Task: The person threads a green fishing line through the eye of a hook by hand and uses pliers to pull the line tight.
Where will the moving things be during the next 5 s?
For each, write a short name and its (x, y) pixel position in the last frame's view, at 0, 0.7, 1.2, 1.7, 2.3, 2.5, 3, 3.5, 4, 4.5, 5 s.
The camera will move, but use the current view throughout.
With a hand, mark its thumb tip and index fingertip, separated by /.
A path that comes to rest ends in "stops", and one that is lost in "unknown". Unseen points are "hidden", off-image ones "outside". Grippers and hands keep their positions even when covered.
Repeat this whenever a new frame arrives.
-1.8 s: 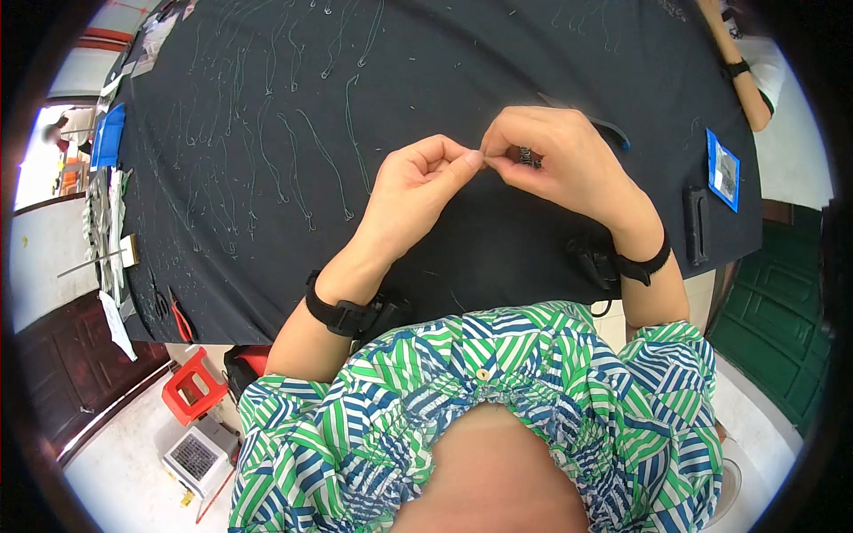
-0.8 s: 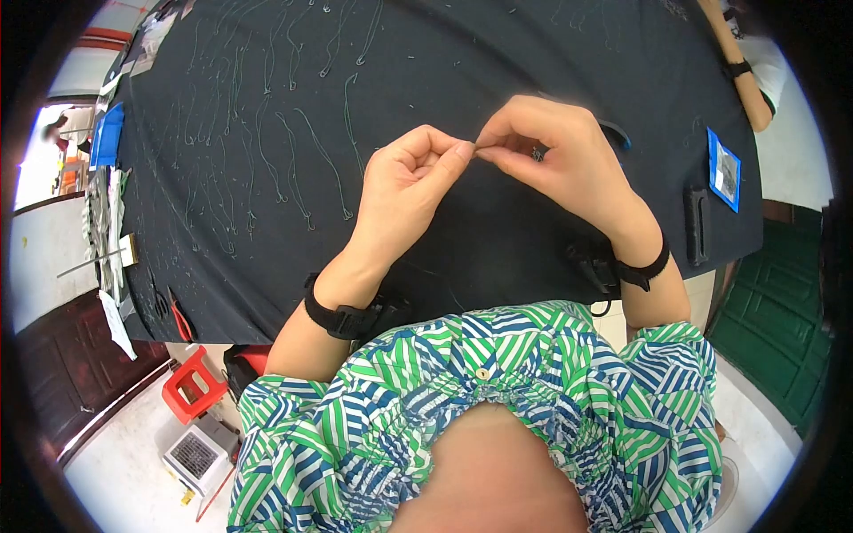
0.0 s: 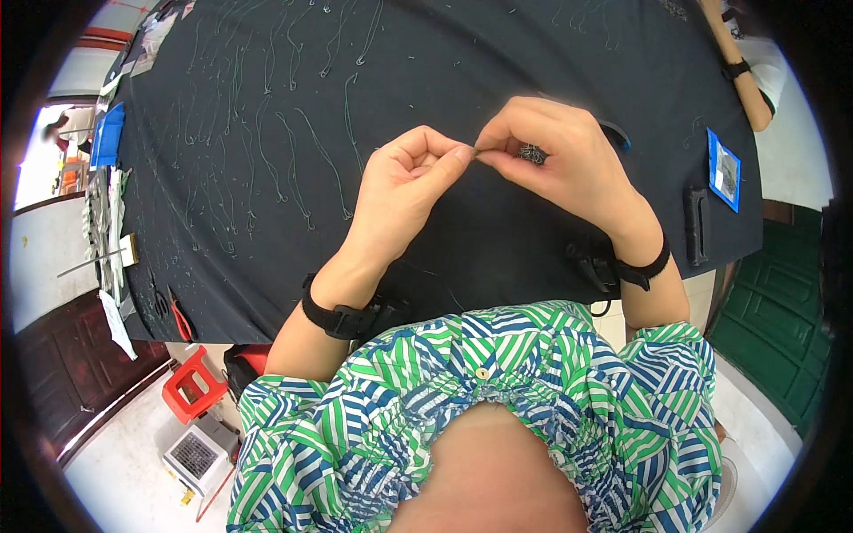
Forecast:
green fishing line: (475, 151) (475, 151) (478, 152) (442, 157) (508, 98) (500, 105) (475, 125) (491, 125) (488, 118) (490, 104) (488, 123)
small metal fishing hook: (473, 149) (472, 149) (471, 150) (457, 85) (433, 98) (439, 106) (463, 133) (474, 142) (478, 145) (481, 151) (485, 145)
left hand: (466, 150)/(464, 160) (466, 151)/(465, 158) (465, 149)/(461, 155) (440, 87)/(446, 95) (421, 98)/(421, 104) (426, 105)/(426, 111) (453, 133)/(450, 135) (461, 139)/(459, 138) (464, 143)/(460, 142) (466, 150)/(462, 148) (471, 151)/(468, 138)
right hand: (493, 156)/(495, 145) (493, 153)/(497, 145) (497, 154)/(497, 132) (426, 209)/(406, 200) (623, 49)/(617, 79) (617, 50)/(603, 46) (528, 91)/(512, 70) (514, 112)/(508, 108) (510, 111)/(498, 102) (515, 110)/(515, 108) (510, 124)/(504, 119)

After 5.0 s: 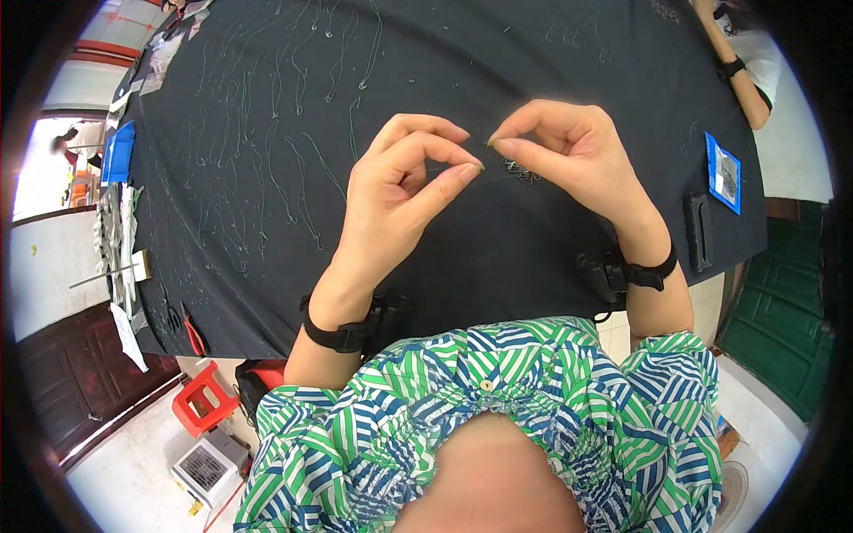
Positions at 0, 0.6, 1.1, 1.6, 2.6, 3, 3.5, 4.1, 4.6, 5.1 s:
green fishing line: (485, 147) (484, 189) (483, 158) (481, 189) (478, 196) (472, 182) (471, 166) (472, 169) (471, 170) (452, 186)
small metal fishing hook: (482, 168) (481, 166) (471, 162) (483, 169) (482, 168) (473, 162) (471, 162) (471, 167) (466, 167) (458, 160)
left hand: (469, 175)/(466, 162) (468, 177)/(466, 169) (463, 170)/(457, 165) (471, 175)/(469, 167) (468, 173)/(467, 166) (463, 167)/(455, 164) (464, 163)/(458, 167) (463, 169)/(455, 170) (458, 166)/(451, 172) (452, 162)/(448, 167)
right hand: (506, 147)/(500, 141) (499, 167)/(499, 158) (509, 158)/(509, 154) (503, 157)/(504, 152) (501, 168)/(503, 163) (500, 146)/(503, 132) (483, 180)/(489, 167) (491, 173)/(495, 166) (489, 165)/(472, 153) (459, 172)/(464, 175)

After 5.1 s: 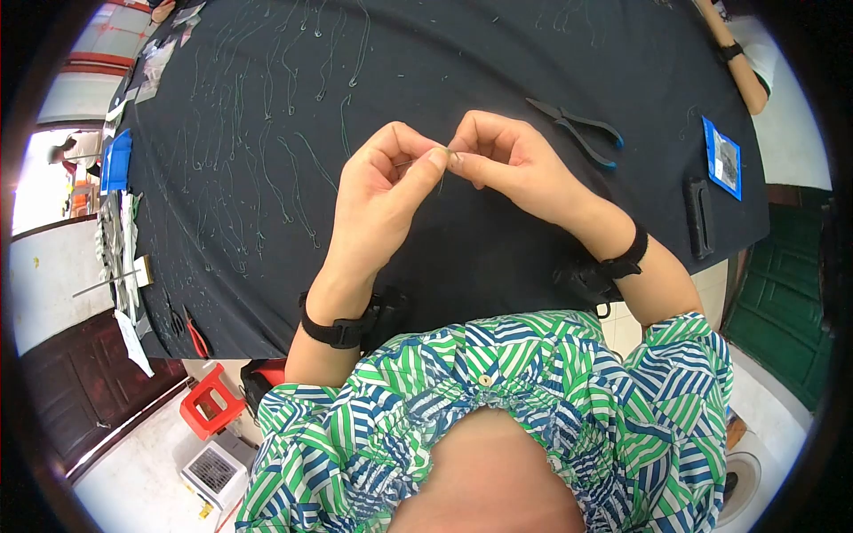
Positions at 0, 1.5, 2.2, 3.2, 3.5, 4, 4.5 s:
green fishing line: (443, 179) (437, 154) (445, 154) (439, 158) (445, 154) (457, 150) (444, 150)
small metal fishing hook: (448, 152) (435, 141) (444, 151) (439, 140) (446, 146) (462, 159) (443, 142)
left hand: (442, 154)/(438, 160) (425, 144)/(416, 152) (441, 164)/(430, 165) (427, 148)/(420, 151) (433, 156)/(428, 156) (449, 167)/(438, 161) (432, 142)/(432, 141)
right hand: (449, 165)/(456, 167) (451, 172)/(457, 169) (459, 152)/(458, 140) (455, 181)/(453, 171) (457, 162)/(453, 150) (459, 138)/(454, 139) (451, 145)/(442, 150)

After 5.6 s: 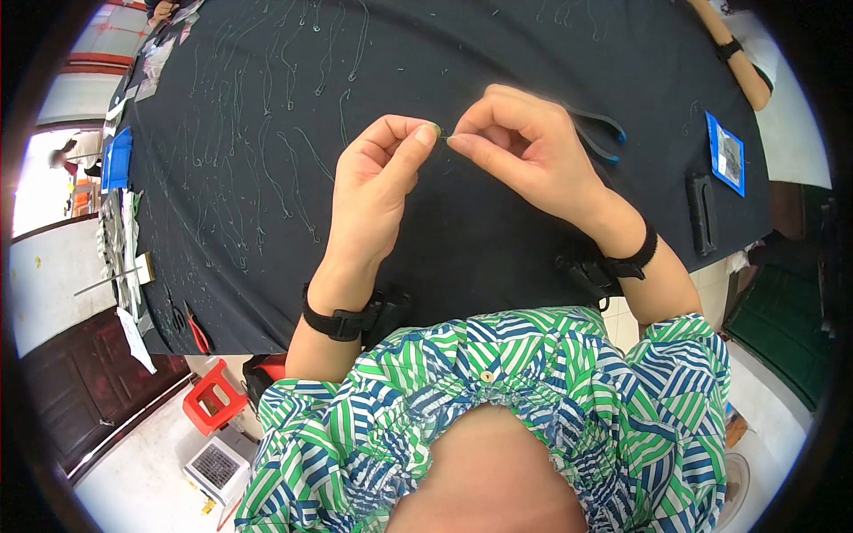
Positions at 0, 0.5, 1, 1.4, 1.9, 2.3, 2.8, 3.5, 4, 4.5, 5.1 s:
green fishing line: (445, 137) (424, 225) (438, 136) (443, 128) (444, 139) (448, 136) (448, 142) (457, 159) (441, 149) (466, 155) (447, 141)
small metal fishing hook: (440, 131) (405, 115) (436, 126) (430, 122) (441, 127) (440, 128) (445, 131) (455, 136) (438, 126) (460, 139) (448, 132)
left hand: (426, 128)/(433, 129) (389, 118)/(403, 115) (423, 131)/(428, 129) (419, 127)/(421, 128) (433, 133)/(431, 134) (429, 138)/(427, 135) (438, 140)/(433, 141) (447, 144)/(439, 145) (431, 138)/(426, 134) (446, 148)/(443, 143) (441, 146)/(435, 141)
right hand: (461, 152)/(469, 144) (464, 231)/(465, 211) (449, 148)/(439, 153) (457, 133)/(457, 138) (463, 150)/(466, 136) (468, 142)/(470, 134) (471, 152)/(471, 139) (460, 135)/(465, 139) (458, 167)/(465, 159) (469, 127)/(468, 124) (460, 154)/(462, 141)

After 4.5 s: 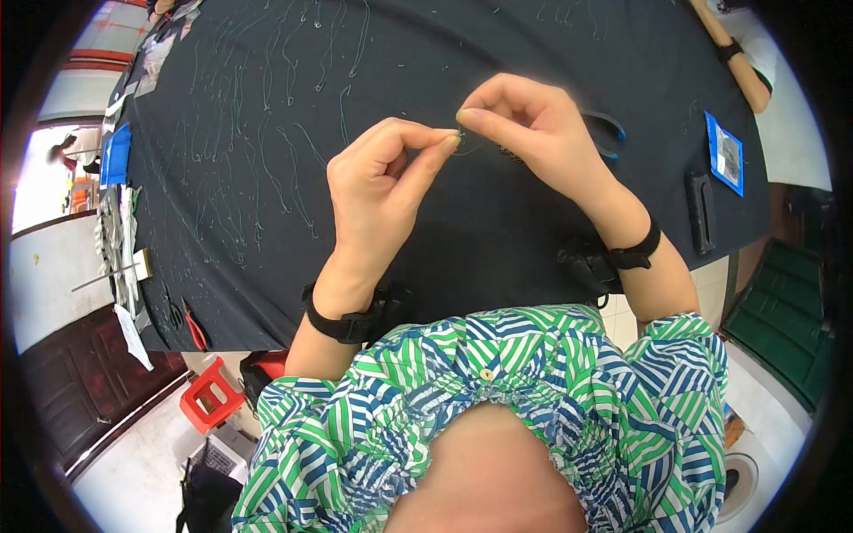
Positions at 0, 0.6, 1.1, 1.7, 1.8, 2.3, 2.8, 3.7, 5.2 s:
green fishing line: (467, 151) (447, 136) (460, 159) (465, 146) (466, 145) (437, 166) (430, 172) (420, 175) (409, 117)
small metal fishing hook: (460, 135) (448, 127) (452, 130) (460, 139) (462, 142) (439, 120) (416, 111) (410, 112) (407, 116)
black and blue needle-nose pliers: (597, 124) (597, 124) (597, 124) (597, 124) (597, 124) (597, 124) (597, 124) (575, 114) (476, 122)
left hand: (446, 144)/(443, 138) (441, 142)/(435, 137) (442, 140)/(438, 135) (445, 148)/(442, 144) (447, 148)/(445, 145) (426, 131)/(424, 128) (398, 114)/(408, 111) (396, 118)/(403, 117) (403, 122)/(398, 127)
right hand: (469, 123)/(468, 120) (460, 149)/(462, 136) (457, 132)/(464, 136) (468, 135)/(469, 122) (469, 131)/(467, 121) (448, 153)/(456, 159) (449, 216)/(452, 212) (592, 142)/(609, 125) (510, 158)/(532, 136)

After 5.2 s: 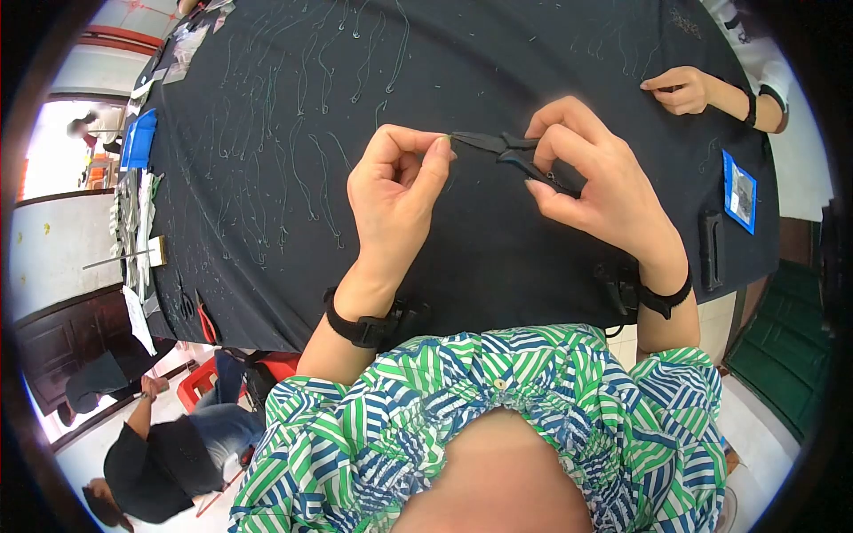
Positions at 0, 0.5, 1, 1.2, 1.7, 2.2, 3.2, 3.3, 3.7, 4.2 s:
green fishing line: (450, 139) (478, 100) (515, 84) (518, 81) (541, 81) (490, 138) (500, 167) (501, 168) (504, 169) (492, 176)
small metal fishing hook: (448, 137) (432, 130) (429, 123) (426, 122) (427, 121) (382, 116) (498, 163) stops
black and blue needle-nose pliers: (513, 151) (579, 102) (646, 92) (651, 92) (684, 99) (647, 127) (622, 142) stops
left hand: (443, 143)/(439, 147) (429, 135)/(425, 141) (421, 131)/(418, 129) (418, 130)/(416, 129) (417, 129)/(416, 125) (367, 122)/(373, 116) (485, 169)/(485, 156) stops
right hand: (539, 185)/(561, 167) (595, 136)/(611, 124) (654, 113)/(670, 118) (658, 110)/(672, 114) (685, 115)/(695, 122) (649, 152)/(665, 148) (509, 172)/(503, 167) (511, 170)/(510, 171) (515, 170)/(520, 173) (517, 172)/(515, 149)

